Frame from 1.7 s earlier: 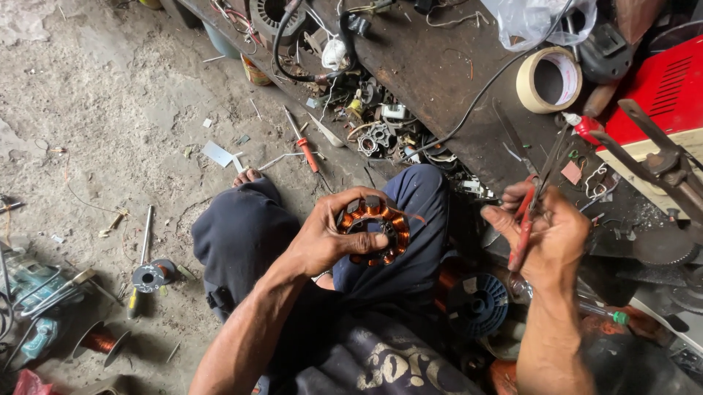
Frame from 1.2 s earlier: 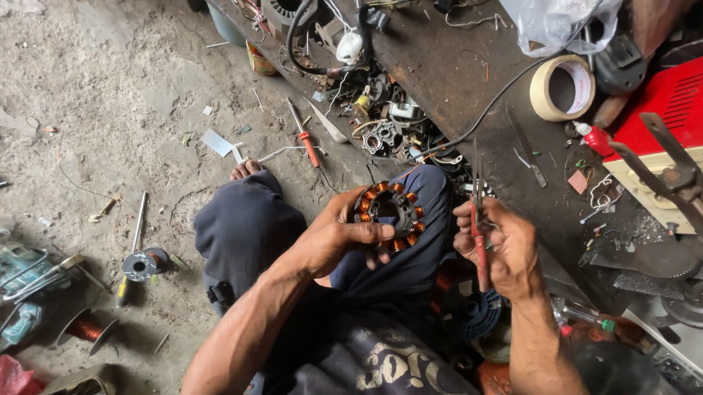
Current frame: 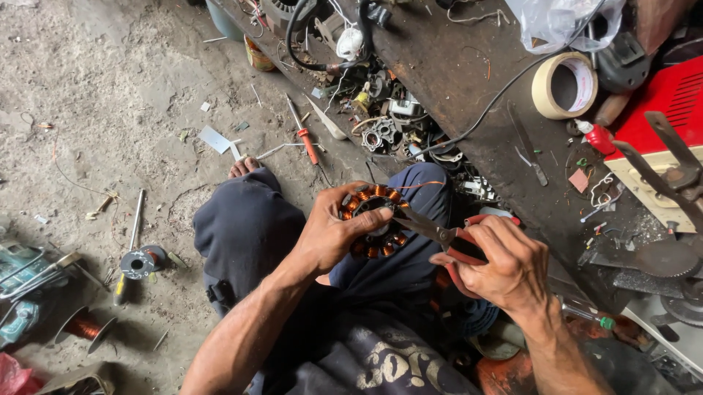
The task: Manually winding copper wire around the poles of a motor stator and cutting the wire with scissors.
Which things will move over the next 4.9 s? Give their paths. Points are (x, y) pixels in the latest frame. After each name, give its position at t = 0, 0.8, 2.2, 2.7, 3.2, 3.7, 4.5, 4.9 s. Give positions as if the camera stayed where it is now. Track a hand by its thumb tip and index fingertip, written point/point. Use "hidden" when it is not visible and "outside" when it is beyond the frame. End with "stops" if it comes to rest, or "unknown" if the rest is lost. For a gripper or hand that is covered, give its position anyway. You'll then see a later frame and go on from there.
copper-wound motor stator: (375, 222) (376, 220) (372, 218) (370, 215) (370, 214) (364, 211) stops
red-handled scissors: (445, 238) (439, 248) (438, 249) (432, 234) (431, 244) (426, 244) (424, 244) (422, 229)
left hand: (392, 214)/(387, 204) (395, 219)/(387, 205) (394, 215)/(383, 203) (390, 210)/(379, 196) (392, 206)/(380, 192) (384, 203)/(371, 188) stops
right hand: (434, 251)/(467, 238) (422, 270)/(445, 267) (422, 275)/(442, 274) (418, 261)/(453, 255) (416, 268)/(441, 267) (407, 262)/(434, 271) (404, 252)/(424, 267) (404, 256)/(438, 255)

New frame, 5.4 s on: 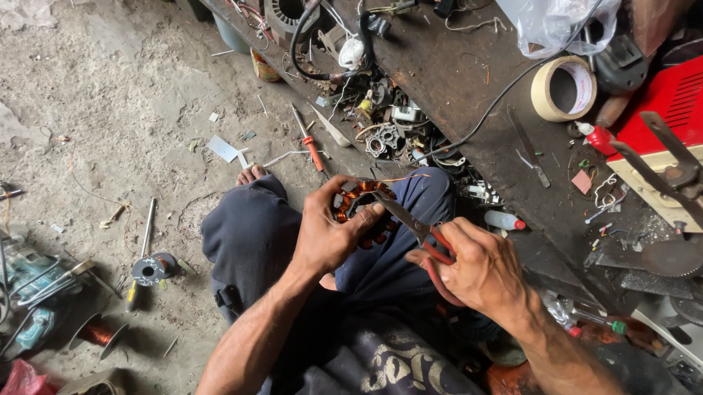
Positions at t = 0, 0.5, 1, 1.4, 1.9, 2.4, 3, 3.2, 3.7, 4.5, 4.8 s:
copper-wound motor stator: (366, 214) (363, 211) (361, 205) (353, 205) (358, 207) (359, 212) (359, 207) (351, 209) (366, 210) (365, 218) (365, 218)
red-handled scissors: (424, 234) (421, 245) (422, 241) (418, 248) (423, 243) (420, 232) (471, 232) (545, 183) (476, 255) (434, 227) (438, 230)
left hand: (383, 210)/(370, 192) (387, 206)/(370, 188) (378, 207)/(362, 180) (381, 203)/(362, 179) (384, 203)/(366, 187) (381, 205)/(369, 189) (377, 195)/(364, 182) (349, 199)/(346, 177) (374, 200)/(363, 185) (385, 209)/(373, 194) (385, 209)/(373, 195)
right hand: (408, 260)/(447, 255) (402, 262)/(426, 266) (402, 263)/(435, 264) (400, 264)/(428, 269) (407, 259)/(438, 265) (404, 254)/(438, 253) (441, 244)/(458, 238) (533, 219)/(550, 193) (467, 251)/(475, 234) (422, 258)/(453, 243) (426, 262)/(459, 247)

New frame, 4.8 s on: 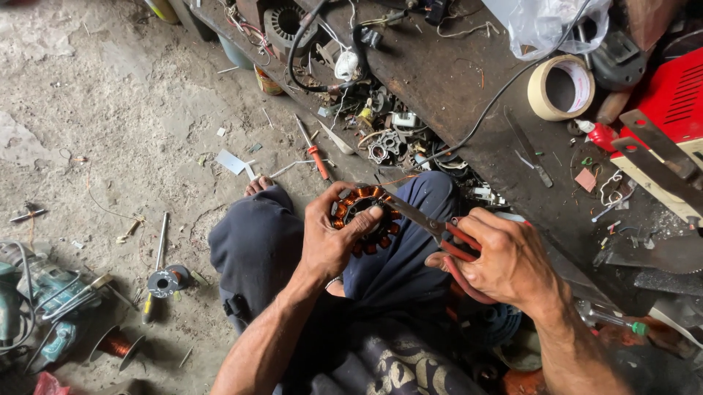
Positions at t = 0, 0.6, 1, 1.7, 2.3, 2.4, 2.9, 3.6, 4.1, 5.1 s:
copper-wound motor stator: (367, 221) (365, 217) (365, 216) (365, 221) (371, 221) (370, 219) (371, 210) (381, 224) (390, 229) (399, 294)
red-handled scissors: (440, 232) (444, 236) (441, 232) (423, 224) (428, 228) (434, 227) (579, 129) (582, 116) stops
thin metal blade: (528, 147) (528, 147) (528, 147) (528, 147) (528, 147) (528, 147) (528, 147) hidden hidden (448, 276)
left hand: (386, 211)/(374, 198) (395, 212)/(375, 197) (397, 214)/(374, 198) (385, 210)/(373, 200) (388, 211)/(375, 201) (390, 208)/(377, 198) (334, 185)/(359, 177) (355, 233)/(378, 190) (419, 287)/(399, 190) (428, 355)/(415, 254)
right hand: (429, 263)/(462, 248) (435, 269)/(469, 254) (431, 267)/(463, 256) (408, 246)/(442, 235) (421, 232)/(446, 237) (424, 232)/(444, 233) (593, 164)/(601, 142) (501, 158)/(507, 160) (494, 187)/(498, 184) (422, 279)/(428, 287)

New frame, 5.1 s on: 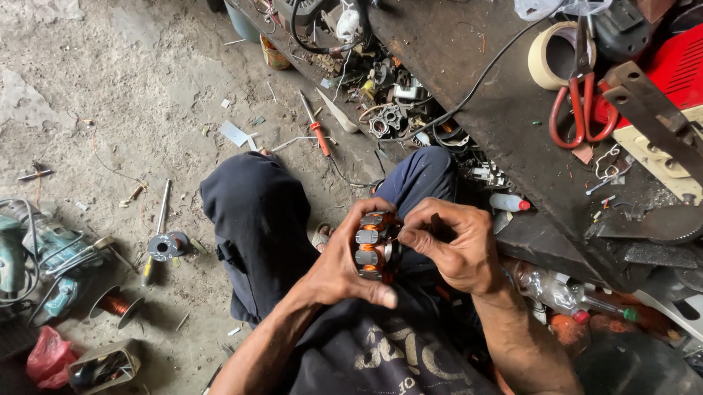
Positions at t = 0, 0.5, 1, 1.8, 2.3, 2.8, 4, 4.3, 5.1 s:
copper-wound motor stator: (375, 246) (380, 258) (370, 230) (374, 212) (375, 224) (378, 238) (376, 264) (375, 279) (376, 240)
thin metal blade: (423, 225) (426, 237) (441, 218) (403, 223) (399, 234) hidden hidden hidden (403, 245)
left hand: (399, 305)/(395, 209) (363, 260)/(393, 218) (376, 237)/(385, 202) (382, 225)/(386, 180) (376, 238)/(386, 198) (371, 240)/(389, 206) (366, 260)/(395, 235) (364, 266)/(394, 249) (383, 255)/(384, 213)
right hand: (398, 230)/(404, 240) (407, 234)/(415, 243) (412, 205)/(429, 201) (410, 230)/(405, 216) (409, 235)/(402, 227) (402, 248)/(403, 224) (392, 274)/(399, 252) (417, 283)/(428, 260) (410, 251)/(406, 243)

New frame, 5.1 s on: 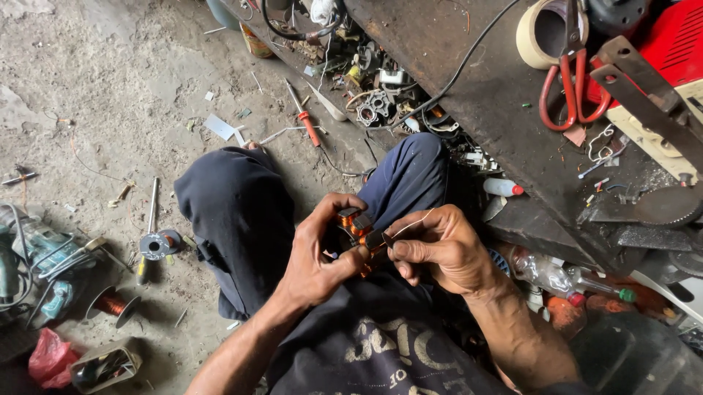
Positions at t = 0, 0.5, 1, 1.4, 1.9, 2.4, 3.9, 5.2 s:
copper-wound motor stator: (359, 238) (342, 243) (361, 253) (355, 273) (366, 273) (364, 270) (373, 249) (369, 272)
thin metal blade: (389, 240) (497, 210) (387, 249) (474, 240) (396, 252) (432, 226) (400, 243) (394, 257)
left hand: (367, 254)/(367, 209) (346, 253)/(353, 216) (356, 255)/(377, 225) (348, 256)/(386, 238) (355, 253)/(392, 239) (354, 258)/(387, 235) (372, 265)/(386, 223) (357, 261)/(392, 242)
right hand: (396, 246)/(392, 238) (478, 213)/(476, 192) (395, 257)/(387, 246) (478, 225)/(477, 206) (402, 264)/(392, 248) (419, 238)/(410, 227) (403, 276)/(402, 239) (388, 276)/(396, 256)

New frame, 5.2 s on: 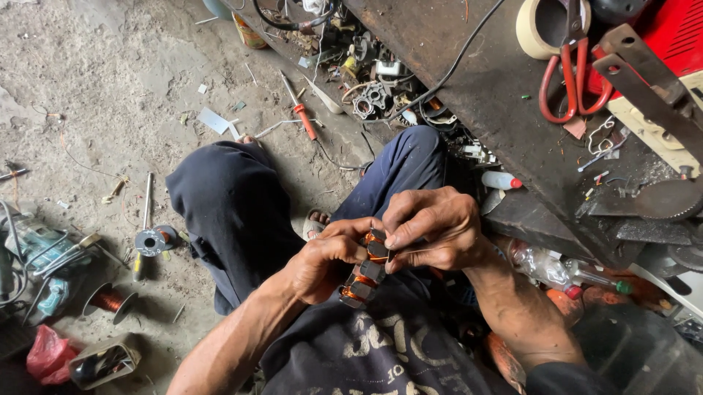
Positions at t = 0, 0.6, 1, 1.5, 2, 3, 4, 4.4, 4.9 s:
copper-wound motor stator: (367, 268) (355, 236) (360, 242) (350, 227) (362, 233) (363, 259) (363, 282) (365, 271) (362, 257)
thin metal blade: (392, 252) (395, 235) (390, 234) (504, 205) (394, 238) (393, 244) (398, 257) (413, 240) (393, 246)
left hand: (355, 256)/(390, 237) (372, 250)/(355, 200) (378, 250)/(365, 211) (366, 245)/(353, 194) (377, 248)/(367, 199) (351, 246)/(391, 226) (359, 254)/(395, 251) (356, 251)/(396, 236) (350, 251)/(383, 223)
right hand: (386, 272)/(394, 251) (394, 242)/(396, 212) (387, 247)/(391, 226) (487, 208)/(486, 195) (405, 245)/(399, 231) (400, 250)/(393, 235) (408, 265)/(397, 252) (405, 254)/(400, 245) (404, 255)/(394, 233)

